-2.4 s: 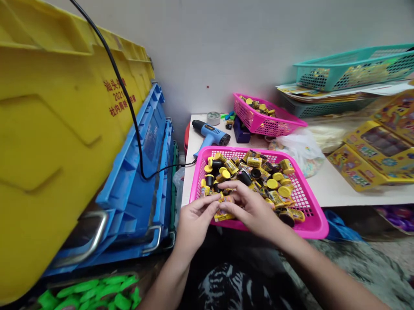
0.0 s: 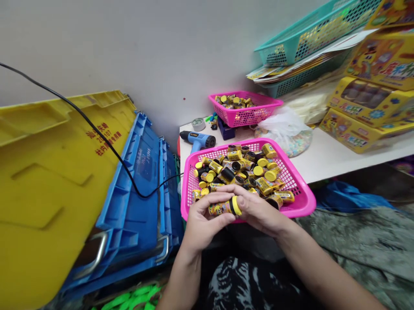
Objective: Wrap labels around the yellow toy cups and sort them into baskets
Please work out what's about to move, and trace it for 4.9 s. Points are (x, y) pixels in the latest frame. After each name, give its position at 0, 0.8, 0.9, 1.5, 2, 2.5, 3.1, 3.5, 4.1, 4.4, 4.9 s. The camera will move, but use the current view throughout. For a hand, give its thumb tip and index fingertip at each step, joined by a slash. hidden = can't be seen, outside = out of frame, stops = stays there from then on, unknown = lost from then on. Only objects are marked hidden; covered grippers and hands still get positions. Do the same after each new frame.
black toy cup with yellow lid: (230, 207) (223, 210) (223, 210) (222, 210) hidden hidden hidden hidden hidden hidden hidden
black toy cup with yellow lid: hidden hidden hidden hidden hidden hidden hidden hidden (295, 174) (309, 181) (316, 179)
left hand: (235, 214)/(230, 197) (225, 215)/(222, 195) (230, 218)/(223, 194) (219, 212)/(222, 201) (209, 200)/(213, 190) (200, 196)/(204, 194) (192, 175)/(194, 172) (198, 173)/(199, 167) (202, 192)/(205, 190) (254, 186)/(257, 188) (264, 181)/(257, 178)
right hand: (236, 198)/(218, 191) (237, 199)/(226, 184) (236, 200)/(222, 187) (237, 198)/(219, 190) (259, 166)/(257, 151) (265, 173)/(261, 165) (248, 174)/(245, 166) (204, 171)/(194, 162) (294, 162)/(284, 163) (315, 172)/(305, 169) (311, 165)/(309, 170)

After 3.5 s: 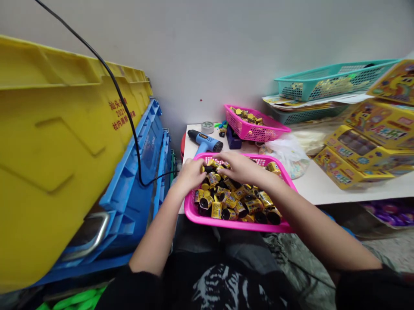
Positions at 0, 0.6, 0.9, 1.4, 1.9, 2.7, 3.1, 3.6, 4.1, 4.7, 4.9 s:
black toy cup with yellow lid: hidden (308, 192) (314, 202) (322, 201) (286, 196) (268, 192) (284, 191) (275, 194) (279, 190) (257, 196) (252, 202)
yellow printed label sleeve: hidden hidden hidden hidden (261, 197) (248, 199) (260, 196) (248, 184) (240, 192) (241, 195) (240, 200)
left hand: (208, 173)/(209, 167) (209, 192)/(212, 191) (267, 196)/(267, 199) (271, 194)/(265, 190) (255, 190)/(251, 198) (232, 190)/(248, 176) (244, 205)/(241, 175) (251, 186)/(245, 174) (236, 187)/(236, 186) (239, 188)/(239, 188) (252, 205)/(247, 191)
right hand: (218, 172)/(210, 161) (309, 182)/(299, 182) (321, 195)/(312, 191) (320, 188)/(315, 192) (269, 186)/(275, 191) (253, 194)/(258, 192) (265, 189)/(272, 188) (257, 191)/(265, 190) (286, 186)/(277, 177) (254, 200)/(259, 190) (254, 207)/(253, 194)

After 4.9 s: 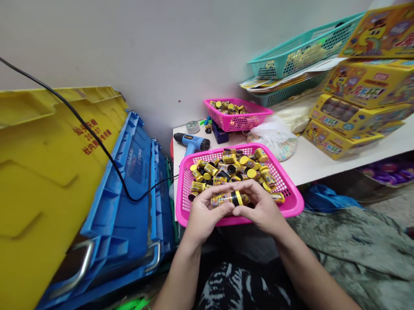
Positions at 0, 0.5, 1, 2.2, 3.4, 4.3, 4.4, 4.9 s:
black toy cup with yellow lid: (233, 199) (230, 212) (230, 213) (236, 223) (236, 214) (233, 260) (232, 252) (232, 233)
yellow printed label sleeve: (221, 200) (223, 213) (225, 213) (231, 224) (231, 215) (228, 257) (226, 252) (226, 233)
left hand: (233, 202)/(229, 188) (242, 221)/(237, 201) (238, 220)/(233, 202) (227, 224)/(235, 211) (227, 218)/(236, 205) (239, 267)/(233, 246) (238, 261)/(231, 244) (241, 246)/(237, 229)
right hand: (235, 204)/(234, 189) (240, 207)/(227, 199) (239, 202)/(223, 191) (247, 217)/(234, 211) (244, 212)/(229, 198) (240, 255)/(230, 240) (237, 266)/(230, 238) (244, 231)/(227, 214)

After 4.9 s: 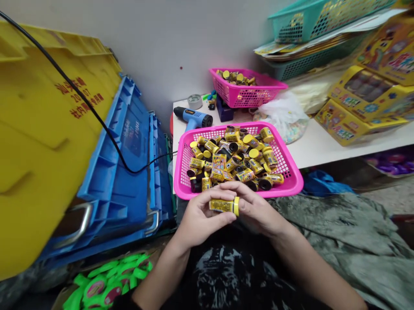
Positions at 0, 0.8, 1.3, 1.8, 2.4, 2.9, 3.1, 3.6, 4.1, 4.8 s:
black toy cup with yellow lid: hidden hidden hidden hidden hidden (203, 164) (213, 172) (222, 179) (229, 186) (225, 184)
yellow printed label sleeve: (219, 165) (219, 165) (218, 155) (209, 187) (176, 180) (188, 177) (195, 177) (212, 181) (222, 188) (221, 185)
left hand: (235, 217)/(233, 202) (223, 198)/(225, 183) (200, 175)/(206, 174) (209, 183)/(207, 176) (170, 179)/(175, 174) (183, 175)/(190, 170) (188, 174)/(195, 169) (221, 186)/(215, 173) (238, 197)/(233, 179) (229, 185)/(228, 176)
right hand: (240, 205)/(225, 188) (236, 201)/(234, 182) (222, 157)/(225, 157) (211, 181)/(212, 174) (206, 169)/(200, 166) (206, 169)/(211, 156) (213, 178)/(215, 166) (227, 185)/(222, 170) (237, 180)/(221, 174) (228, 187)/(227, 174)

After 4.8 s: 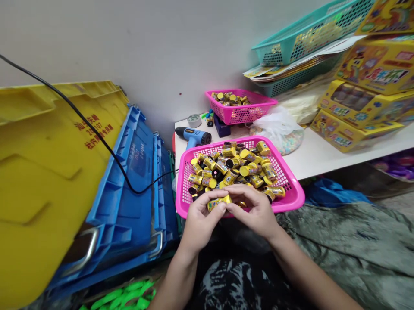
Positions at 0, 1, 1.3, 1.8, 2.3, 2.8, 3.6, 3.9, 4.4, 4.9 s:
black toy cup with yellow lid: (223, 202) (224, 206) (230, 214) (228, 204) (225, 215) (228, 224) (230, 225) (233, 235) (231, 218) (232, 219)
yellow printed label sleeve: (218, 203) (218, 206) (225, 215) (223, 204) (221, 214) (224, 223) (226, 224) (228, 233) (227, 219) (227, 220)
left hand: (226, 203)/(225, 194) (228, 209)/(222, 196) (241, 222)/(236, 203) (231, 208)/(232, 196) (234, 222)/(233, 206) (243, 241)/(240, 216) (239, 242)/(238, 220) (241, 249)/(242, 225) (218, 219)/(227, 208) (221, 220)/(226, 215)
right hand: (226, 205)/(224, 192) (232, 213)/(224, 195) (237, 207)/(219, 196) (235, 194)/(223, 190) (232, 216)/(222, 192) (236, 225)/(220, 203) (237, 228)/(225, 203) (239, 235)/(227, 208) (235, 228)/(229, 207) (236, 233)/(231, 210)

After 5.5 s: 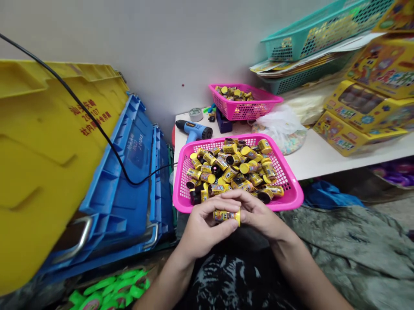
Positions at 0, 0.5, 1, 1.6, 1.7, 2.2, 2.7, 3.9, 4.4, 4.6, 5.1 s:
black toy cup with yellow lid: (230, 217) (219, 203) (224, 210) (227, 216) (227, 216) (227, 215) (223, 211) (220, 206) (218, 207) (213, 200) hidden
yellow printed label sleeve: (225, 216) (214, 203) (220, 210) (223, 217) (223, 217) (223, 216) (218, 210) (218, 206) (215, 206) (210, 200) hidden
left hand: (239, 222)/(240, 211) (226, 207)/(227, 196) (214, 208)/(216, 203) (213, 214)/(219, 207) (213, 215)/(218, 209) (210, 212)/(218, 209) (230, 216)/(231, 206) (212, 204)/(218, 199) (210, 204)/(212, 196) (206, 202)/(208, 192) (189, 182)/(199, 181)
right hand: (236, 216)/(222, 197) (230, 208)/(223, 190) (225, 221)/(224, 203) (228, 224)/(226, 204) (228, 227)/(226, 206) (228, 227)/(226, 206) (232, 211)/(221, 194) (222, 215)/(221, 199) (229, 198)/(220, 198) (218, 203)/(214, 196) (269, 162)/(263, 154)

